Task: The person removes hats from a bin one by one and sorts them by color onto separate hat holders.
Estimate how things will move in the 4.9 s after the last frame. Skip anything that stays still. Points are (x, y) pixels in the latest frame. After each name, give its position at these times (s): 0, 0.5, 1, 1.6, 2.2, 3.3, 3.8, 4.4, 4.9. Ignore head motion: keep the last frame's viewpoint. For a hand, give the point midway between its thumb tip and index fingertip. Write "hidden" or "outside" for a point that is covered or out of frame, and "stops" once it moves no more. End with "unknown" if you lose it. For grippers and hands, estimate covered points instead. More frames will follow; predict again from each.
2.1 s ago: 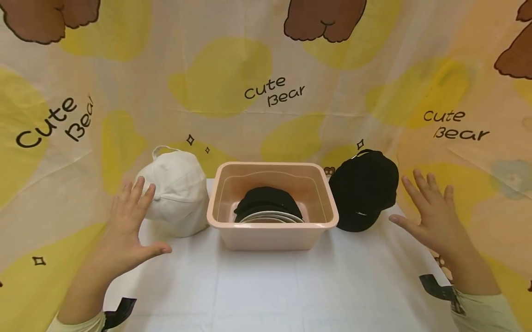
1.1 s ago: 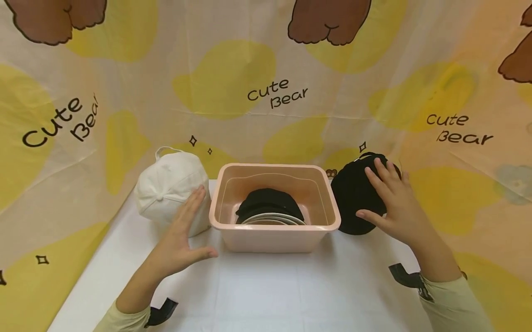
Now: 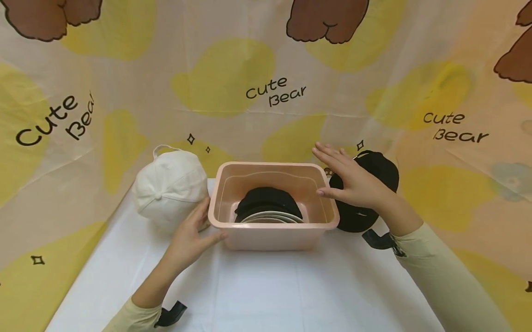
plain black baseball cap: (269, 196) (269, 196) (269, 196) (269, 196) (269, 196) (266, 195) (270, 194) (275, 186) (281, 181)
right hand: (312, 172) (295, 170) (275, 181) (259, 190) (261, 203) (268, 199) (273, 192) (276, 179) (282, 172)

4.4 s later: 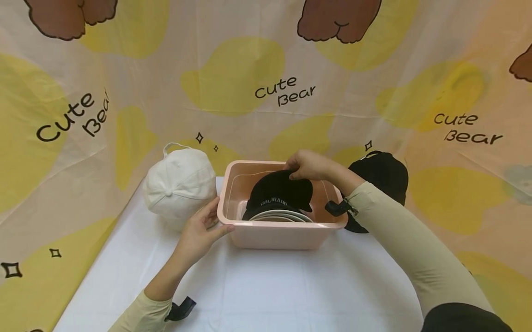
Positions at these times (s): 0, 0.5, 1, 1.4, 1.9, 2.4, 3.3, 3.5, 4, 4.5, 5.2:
plain black baseball cap: (283, 184) (290, 181) (292, 177) (294, 175) (291, 169) (292, 162) (303, 142) (307, 140) (334, 125) (366, 119) (383, 128)
right hand: (285, 178) (291, 171) (294, 166) (297, 165) (303, 162) (313, 155) (337, 139) (343, 137) (373, 126) (404, 122) (418, 137)

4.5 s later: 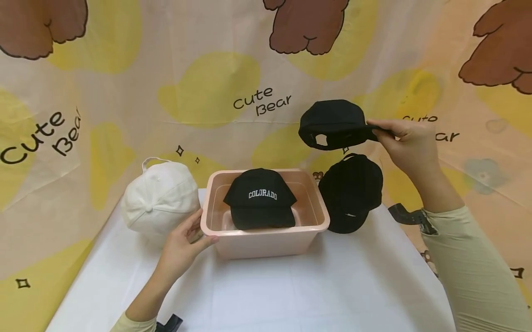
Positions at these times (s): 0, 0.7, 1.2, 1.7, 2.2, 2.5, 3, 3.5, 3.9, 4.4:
plain black baseball cap: (337, 124) (352, 132) (354, 143) (354, 159) (353, 171) (353, 177) (348, 182) (347, 187) (343, 181) (343, 181)
right hand: (371, 125) (385, 138) (386, 155) (379, 177) (382, 193) (382, 202) (377, 213) (375, 222) (375, 211) (353, 192)

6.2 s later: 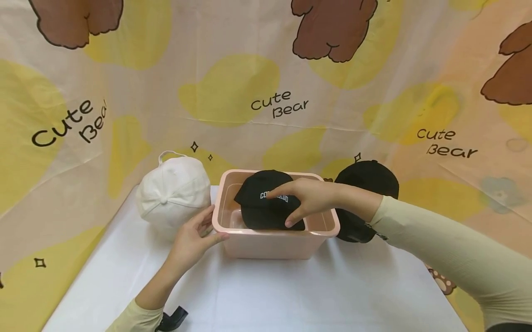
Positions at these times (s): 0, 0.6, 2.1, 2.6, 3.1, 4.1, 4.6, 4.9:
black COLORADO baseball cap: (268, 199) (268, 199) (269, 189) (273, 186) (280, 179) (303, 153) (326, 142) (341, 136)
right hand: (273, 212) (271, 222) (274, 197) (280, 182) (292, 164) (332, 138) (360, 129) (374, 125)

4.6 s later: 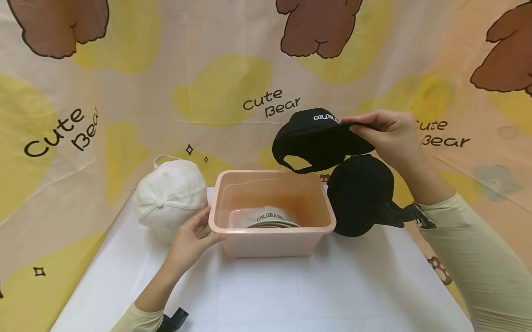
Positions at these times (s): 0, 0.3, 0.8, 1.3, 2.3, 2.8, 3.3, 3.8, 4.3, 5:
black COLORADO baseball cap: (316, 138) (331, 132) (352, 125) (363, 130) (366, 145) (364, 152) (365, 162) (365, 172) (365, 177) (363, 184)
right hand: (347, 124) (361, 119) (380, 117) (390, 131) (391, 152) (391, 162) (392, 176) (392, 188) (390, 193) (388, 210)

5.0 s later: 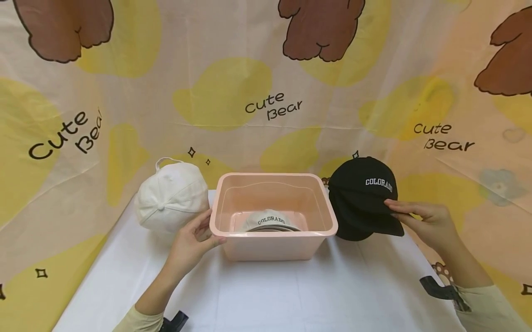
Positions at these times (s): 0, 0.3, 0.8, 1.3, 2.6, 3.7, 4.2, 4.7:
left hand: (216, 223) (215, 223) (215, 223) (215, 224) (215, 223) (243, 210) (262, 212) (266, 223)
right hand: (391, 214) (388, 218) (386, 219) (381, 215) (329, 218) (321, 222) stops

